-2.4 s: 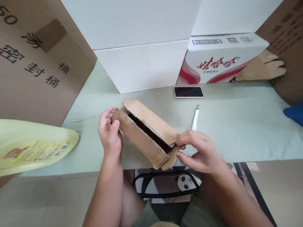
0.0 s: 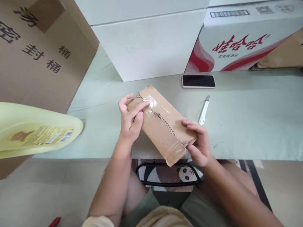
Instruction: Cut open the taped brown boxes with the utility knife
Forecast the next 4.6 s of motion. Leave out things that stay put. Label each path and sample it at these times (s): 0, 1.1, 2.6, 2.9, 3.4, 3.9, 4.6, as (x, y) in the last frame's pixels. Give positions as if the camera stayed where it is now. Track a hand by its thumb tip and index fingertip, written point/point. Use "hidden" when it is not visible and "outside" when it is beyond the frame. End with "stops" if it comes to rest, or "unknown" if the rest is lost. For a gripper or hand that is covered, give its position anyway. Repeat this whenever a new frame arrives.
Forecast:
small taped brown cardboard box: (162, 125) (163, 125) (178, 117) (177, 118) (176, 117) (167, 133) (174, 137)
white utility knife: (204, 111) (204, 111) (204, 111) (204, 111) (204, 111) (204, 111) (193, 112)
left hand: (140, 112)/(147, 104) (140, 116)/(147, 107) (146, 114)/(144, 115) (161, 138)/(164, 118) (164, 135)/(167, 119) (144, 117)/(142, 103) (153, 122)/(157, 115)
right hand: (188, 146)/(186, 128) (187, 149)/(183, 132) (193, 140)/(183, 126) (193, 148)/(184, 127) (190, 151)/(185, 127) (199, 133)/(188, 122) (197, 116)/(197, 115)

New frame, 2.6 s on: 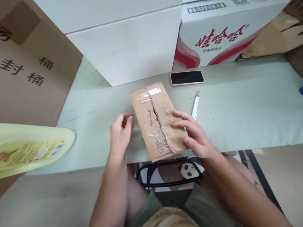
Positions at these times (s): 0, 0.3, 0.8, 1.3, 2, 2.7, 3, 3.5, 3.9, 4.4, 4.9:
small taped brown cardboard box: (158, 120) (158, 121) (159, 120) (156, 135) (162, 138) (162, 141) (163, 141) (161, 141) (161, 141) (159, 141) (161, 141)
white utility knife: (195, 107) (195, 107) (195, 107) (195, 107) (185, 110) (172, 142) (167, 144) (153, 145) (144, 148) (137, 152) hidden
left hand: (136, 118)/(134, 119) (148, 142)/(151, 121) (153, 137)/(155, 121) (132, 122)/(129, 108) (141, 126)/(145, 118) (143, 127)/(146, 119) (143, 129)/(146, 118) (143, 128)/(147, 119) (143, 128)/(147, 119) (143, 127)/(147, 119) (142, 126)/(145, 117)
right hand: (182, 140)/(171, 126) (182, 148)/(172, 128) (180, 151)/(173, 127) (189, 131)/(178, 122) (188, 114)/(189, 113) (179, 146)/(173, 144) (180, 145)/(169, 144) (171, 144)/(164, 141) (169, 144)/(160, 141) (169, 146)/(158, 143) (179, 147)/(169, 148)

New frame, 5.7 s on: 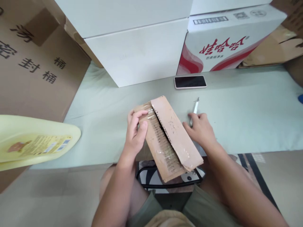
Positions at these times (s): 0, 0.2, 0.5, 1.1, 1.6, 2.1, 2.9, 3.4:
small taped brown cardboard box: (168, 138) (156, 138) (143, 141) (155, 110) (154, 106) (154, 106) (163, 107) (164, 108)
left hand: (146, 120)/(147, 114) (136, 116)/(136, 111) (124, 115)/(125, 111) (129, 122)/(133, 124) (133, 121)/(136, 121) (124, 114)/(132, 114) (148, 130)/(140, 121) (127, 127)/(134, 130)
right hand: (185, 121)/(189, 114) (180, 123)/(177, 121) (166, 136)/(162, 132) (188, 124)/(180, 110) (191, 118)/(182, 109) (184, 132)/(176, 112) (183, 125)/(185, 114) (201, 114)/(188, 114)

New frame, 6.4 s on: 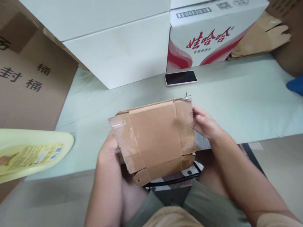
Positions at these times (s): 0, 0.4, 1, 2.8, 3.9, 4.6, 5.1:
small taped brown cardboard box: (154, 139) (161, 136) (134, 100) hidden hidden (257, 38) (257, 38)
small taped brown cardboard box: (64, 49) (64, 49) (64, 49) hidden (64, 44) (50, 110) (142, 118)
right hand: (196, 115)/(182, 111) (185, 109)/(191, 98) (171, 122)/(173, 127) unknown

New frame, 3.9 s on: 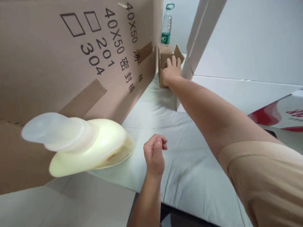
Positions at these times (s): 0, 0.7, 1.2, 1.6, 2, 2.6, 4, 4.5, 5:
small taped brown cardboard box: (169, 65) (179, 124) (283, 182) (302, 199) (290, 194) (292, 197) (294, 195) (255, 177) (266, 166)
left hand: (159, 137)/(167, 145) (139, 139)/(140, 136) (237, 157)/(219, 137) (240, 147)/(219, 140) (246, 153)/(245, 141) (243, 153)/(247, 146) (249, 160)/(245, 152) (223, 147)/(226, 140) (209, 138)/(212, 138)
right hand: (158, 76)/(163, 76) (210, 133)/(196, 142) outside outside outside outside outside outside/(292, 185) outside/(299, 198)

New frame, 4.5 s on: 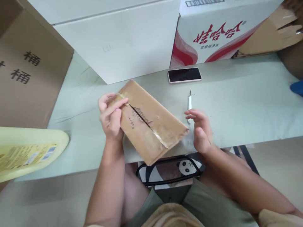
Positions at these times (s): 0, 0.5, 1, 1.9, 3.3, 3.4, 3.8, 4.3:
small taped brown cardboard box: (148, 122) (146, 110) (171, 106) (151, 126) (167, 134) (165, 134) stops
white utility knife: (190, 104) (190, 104) (190, 104) (190, 104) (181, 127) (172, 133) (163, 135) (162, 133)
left hand: (117, 109)/(125, 101) (107, 105)/(128, 103) (148, 118)/(150, 130) (127, 114)/(121, 99) (140, 119)/(141, 103) stops
right hand: (193, 130)/(183, 114) (179, 141)/(170, 123) (198, 142)/(185, 123) (175, 150)/(168, 139) (179, 158)/(177, 126) (166, 150)/(169, 139) (162, 141)/(162, 141) (164, 138)/(160, 138)

